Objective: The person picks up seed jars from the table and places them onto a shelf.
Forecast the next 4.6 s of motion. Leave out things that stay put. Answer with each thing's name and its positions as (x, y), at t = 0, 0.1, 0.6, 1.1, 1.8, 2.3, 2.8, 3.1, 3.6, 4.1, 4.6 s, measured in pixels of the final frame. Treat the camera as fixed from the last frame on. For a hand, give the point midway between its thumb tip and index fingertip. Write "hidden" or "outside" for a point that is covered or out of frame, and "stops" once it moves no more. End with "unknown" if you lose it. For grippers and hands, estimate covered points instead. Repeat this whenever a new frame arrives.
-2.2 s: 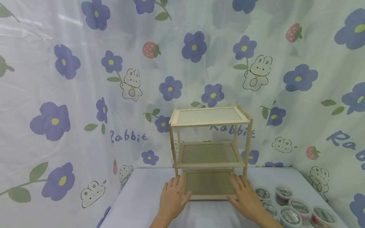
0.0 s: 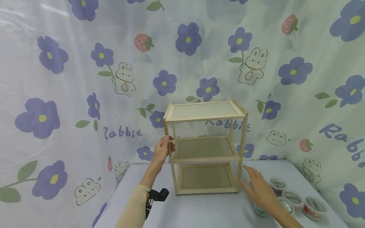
right hand: (238, 175) (240, 175) (266, 176) (305, 180) unknown

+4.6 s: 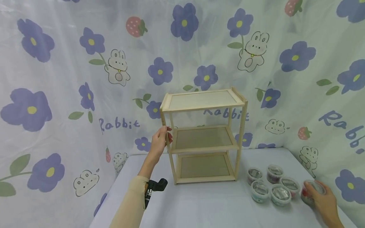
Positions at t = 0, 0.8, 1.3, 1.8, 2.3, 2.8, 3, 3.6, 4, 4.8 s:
clear seed jar with red label: (313, 192) (312, 178) (310, 167) (303, 152) (293, 136) (282, 102) (275, 93) (249, 78) (225, 72) (184, 86)
right hand: (312, 184) (309, 170) (307, 160) (299, 144) (289, 127) (277, 92) (269, 82) (243, 65) (217, 60) (175, 74)

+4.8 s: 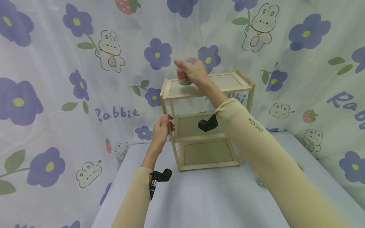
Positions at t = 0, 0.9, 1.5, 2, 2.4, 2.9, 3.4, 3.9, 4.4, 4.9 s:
clear seed jar with red label: (185, 72) (177, 81) stops
right hand: (175, 58) (167, 67) (171, 67) (186, 67) (197, 70) (239, 68) (301, 79) (308, 108) (301, 136) (294, 153)

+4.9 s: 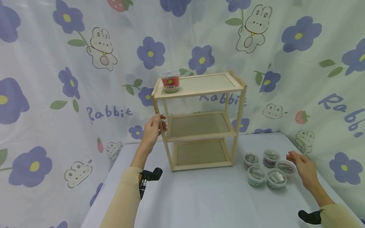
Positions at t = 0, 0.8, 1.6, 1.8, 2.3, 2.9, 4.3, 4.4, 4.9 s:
clear seed jar with red label: (285, 170) (284, 169) (286, 169) (285, 170) (288, 168) (287, 163) (276, 121) (275, 118) (266, 100)
right hand: (285, 154) (280, 162) (278, 163) (279, 163) (280, 162) (286, 154) unknown

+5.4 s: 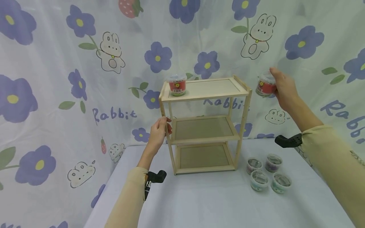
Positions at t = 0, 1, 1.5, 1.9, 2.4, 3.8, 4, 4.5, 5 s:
clear seed jar with red label: (266, 85) (243, 70) (229, 75) (228, 80) stops
right hand: (264, 69) (237, 53) (222, 57) (222, 62) (223, 63) (247, 55) (255, 56) (270, 66) (286, 92)

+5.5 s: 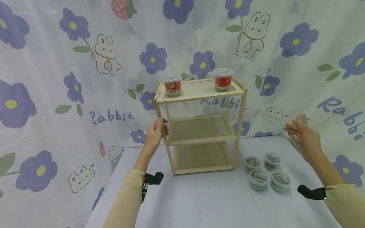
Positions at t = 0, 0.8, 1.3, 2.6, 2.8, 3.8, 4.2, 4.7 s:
clear seed jar with teal label: (280, 182) (280, 182) (280, 182) (280, 181) (280, 181) (282, 172) (280, 163) (269, 151)
right hand: (291, 121) (285, 164) unknown

